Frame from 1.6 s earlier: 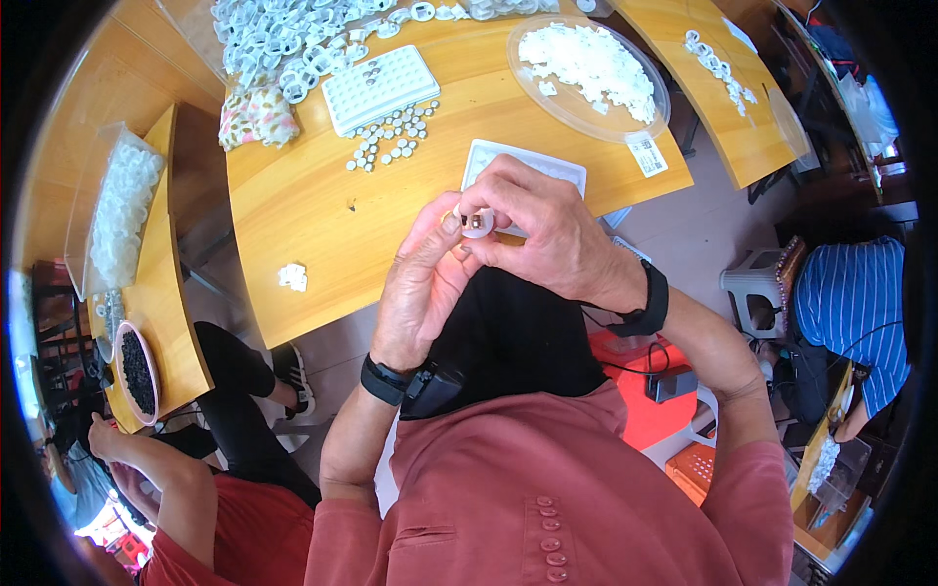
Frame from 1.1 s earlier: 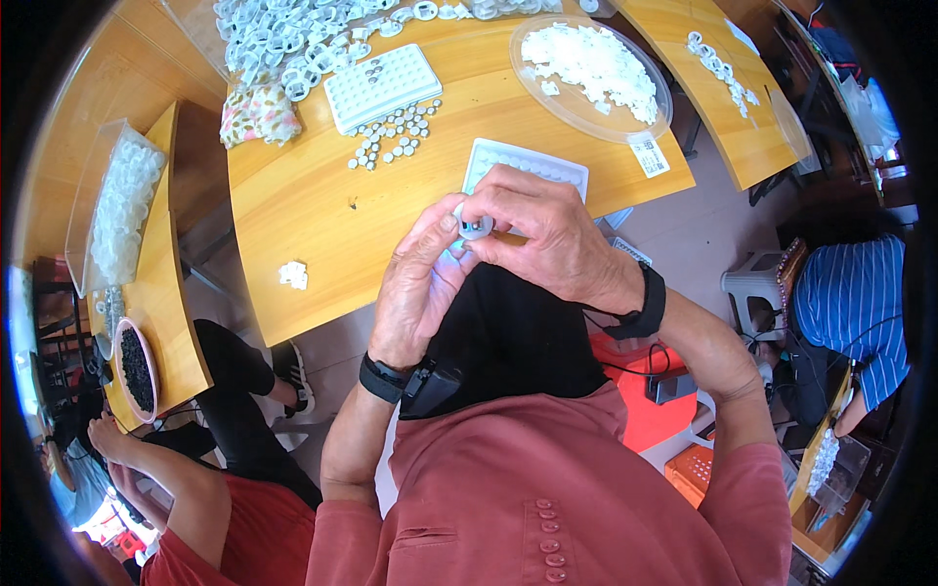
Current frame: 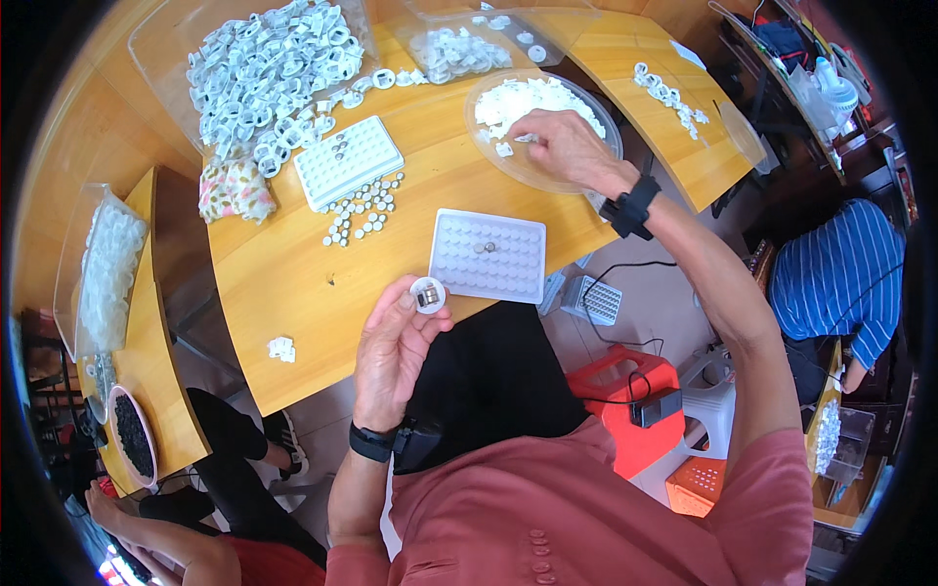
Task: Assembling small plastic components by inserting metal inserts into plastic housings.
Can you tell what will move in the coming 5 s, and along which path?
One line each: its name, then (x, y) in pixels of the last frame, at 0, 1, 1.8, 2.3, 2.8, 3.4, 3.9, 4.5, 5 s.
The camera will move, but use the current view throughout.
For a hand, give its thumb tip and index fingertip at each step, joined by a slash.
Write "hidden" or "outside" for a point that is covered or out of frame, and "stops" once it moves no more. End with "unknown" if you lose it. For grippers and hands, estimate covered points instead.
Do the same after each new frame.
round white plastic housing: (427, 294) (428, 293) (443, 294) (435, 292) (436, 295) (438, 299) (443, 296) (442, 305) (447, 307)
small white plastic cover: hidden (445, 254) (446, 279) (437, 293) (438, 295) (440, 300) hidden hidden (451, 306)
left hand: (402, 295)/(422, 279) (402, 294)/(423, 278) (414, 295)/(434, 279) (404, 292)/(425, 272) (408, 295)/(425, 275) (411, 296)/(431, 281) (428, 298)/(443, 274) (445, 312)/(426, 268) (447, 314)/(431, 271)
right hand: (536, 140)/(521, 133) (458, 248)/(447, 239) (459, 273)/(445, 269) (452, 284)/(439, 279) (457, 287)/(437, 286) (460, 294)/(439, 290) (458, 292)/(449, 287) (456, 301)/(444, 288) (452, 294)/(443, 292)

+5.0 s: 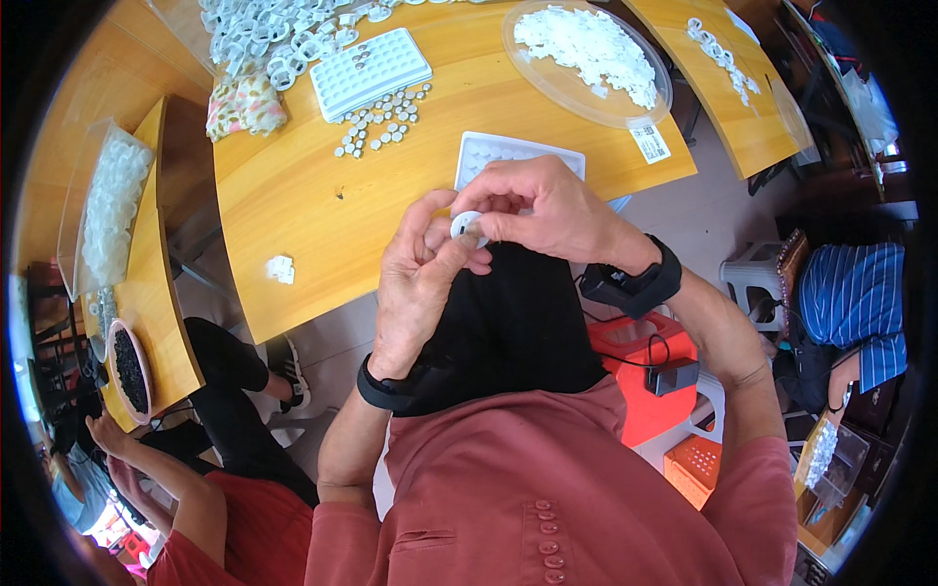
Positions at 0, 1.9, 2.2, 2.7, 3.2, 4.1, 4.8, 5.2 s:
round white plastic housing: outside outside outside outside (404, 7) (441, 62) (463, 197) (472, 196)
left hand: (468, 237)/(454, 189) (452, 231)/(471, 216) (435, 226)/(455, 213) (432, 231)/(452, 218) (437, 243)/(456, 224) (433, 217)/(455, 202) (454, 193)/(467, 181) (452, 195)/(467, 180)
right hand: (476, 214)/(466, 212) (549, 59)/(543, 61) (455, 35)/(449, 30) (443, 30)/(437, 28) (428, 9)/(434, 7) (445, 46)/(435, 56) (507, 187)/(494, 168) (490, 192)/(488, 185)

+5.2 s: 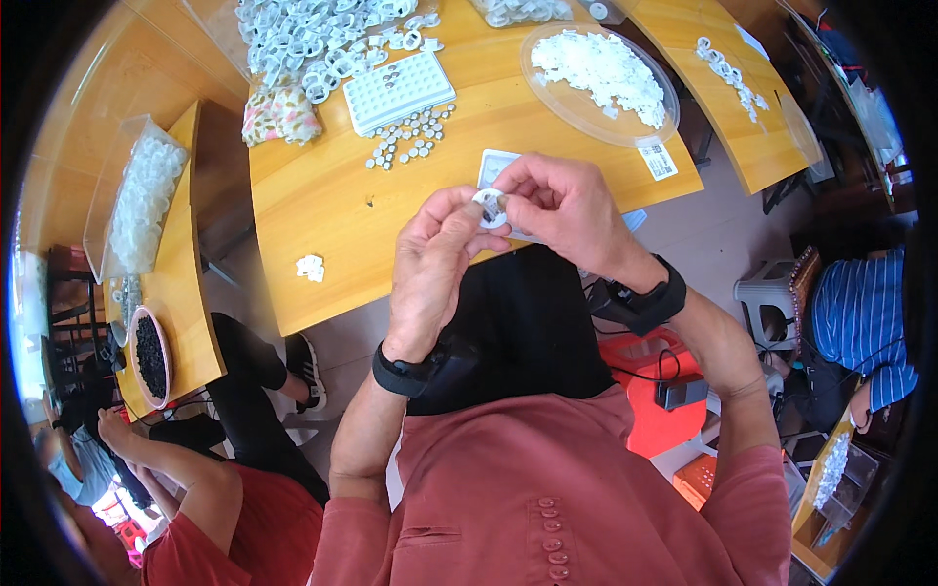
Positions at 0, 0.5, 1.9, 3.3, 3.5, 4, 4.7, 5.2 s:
round white plastic housing: (490, 208) (479, 203) (478, 225) hidden (477, 218) (483, 220) stops
small metal button cell: hidden hidden (531, 188) (498, 194) (498, 193) (487, 214) (490, 223) (478, 225)
left hand: (472, 208)/(486, 194) (459, 208)/(476, 180) (451, 223)/(468, 213) unknown
right hand: (506, 205)/(505, 199) (507, 199)/(495, 212) (542, 190)/(540, 182) (512, 189)/(496, 185) (510, 189)/(496, 184) (503, 206)/(496, 197) (503, 223)/(498, 205) (494, 206)/(491, 201)

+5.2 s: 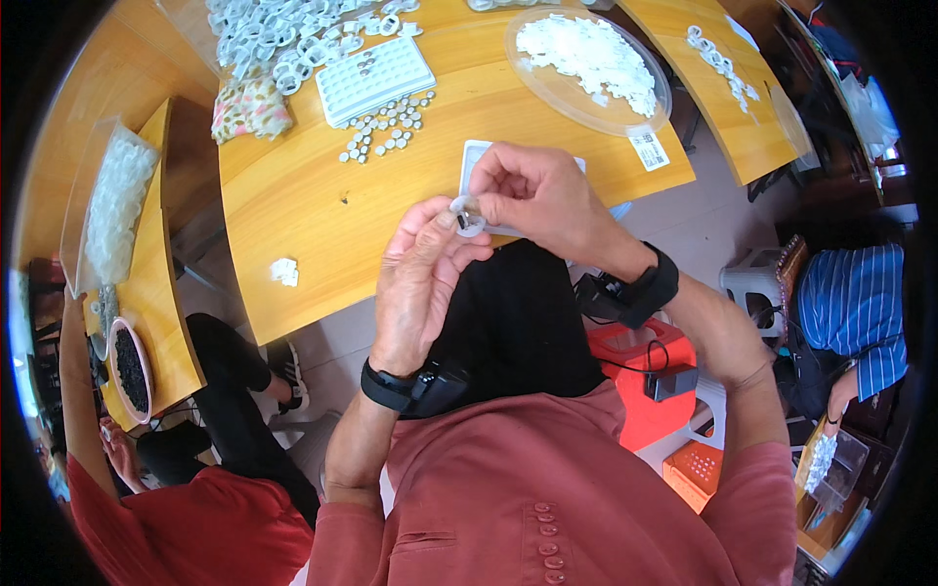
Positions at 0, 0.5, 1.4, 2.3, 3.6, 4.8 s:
round white plastic housing: (469, 215) (445, 222) (461, 216) (461, 214) (465, 216) (468, 219)
small metal button cell: hidden (505, 180) (469, 203) hidden hidden hidden
left hand: (439, 216)/(456, 199) (414, 223)/(431, 206) (432, 214)/(450, 202) (433, 214)/(450, 201) (438, 215)/(453, 205) (444, 217)/(462, 208)
right hand: (478, 200)/(474, 195) (525, 181)/(513, 171) (486, 201)/(474, 195) (484, 222)/(478, 207) (483, 221)/(482, 211) (478, 217)/(470, 209)

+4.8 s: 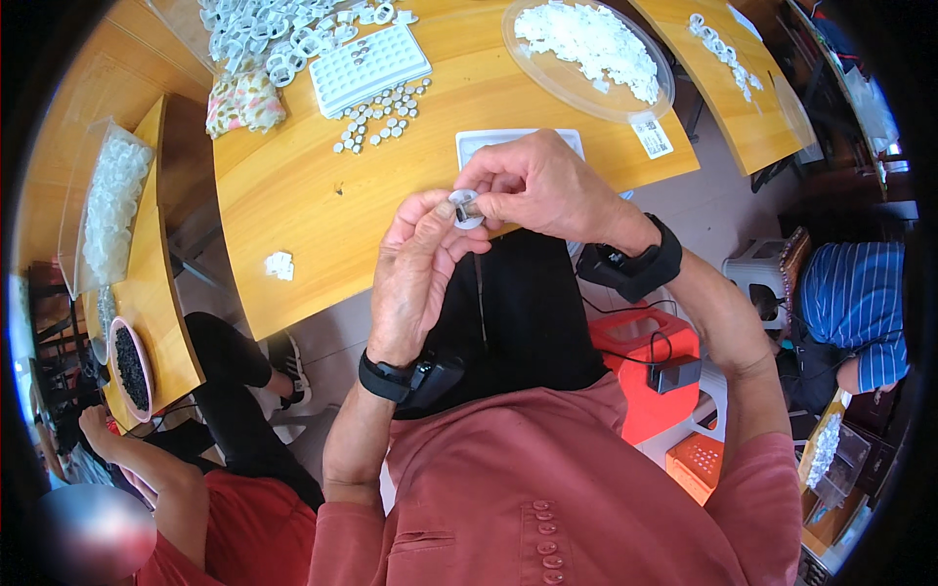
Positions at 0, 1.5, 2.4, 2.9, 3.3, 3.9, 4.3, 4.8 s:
round white plastic housing: (466, 208) (443, 200) (434, 205) (433, 193) (440, 180) (436, 190) stops
left hand: (442, 207)/(460, 197) (440, 203)/(458, 190) (435, 208)/(439, 190) (424, 200)/(433, 187) (417, 196)/(428, 179) (414, 195)/(426, 176) (420, 198)/(430, 181) (410, 194)/(426, 177)
right hand: (476, 206)/(468, 198) (460, 188)/(451, 185) (450, 202)/(437, 185) (439, 186)/(429, 176) (448, 170)/(442, 173) (448, 188)/(442, 180) (453, 195)/(449, 185) (448, 187)/(442, 184)

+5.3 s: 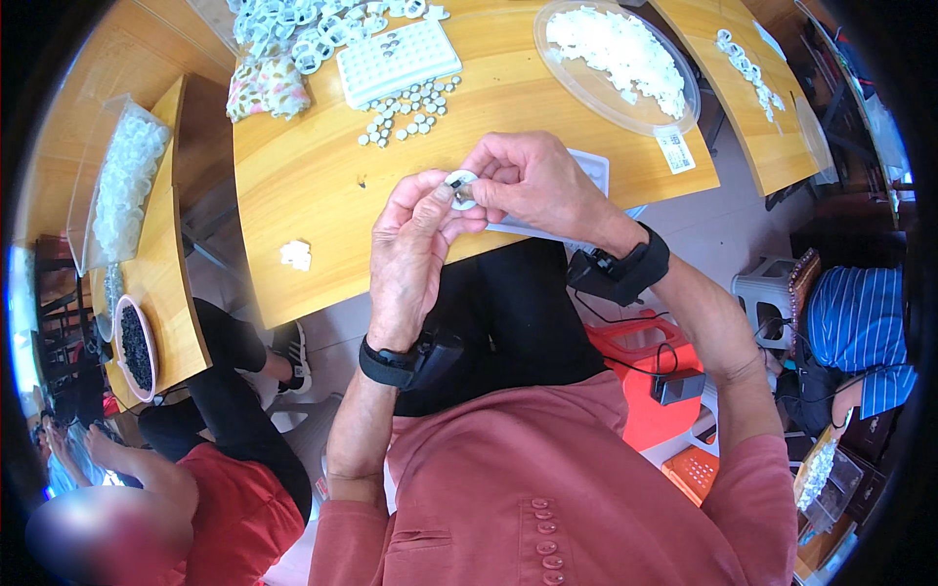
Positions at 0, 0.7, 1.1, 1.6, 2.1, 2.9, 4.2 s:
round white plastic housing: (462, 190) (464, 196) (471, 208) (472, 203) (472, 205) (472, 202) (464, 198)
right hand: (472, 187)/(466, 183) (479, 184)/(472, 182) (482, 195)/(475, 190) (487, 202)/(462, 176) (484, 206)/(463, 184) (485, 203)/(470, 184) (484, 215)/(479, 189)

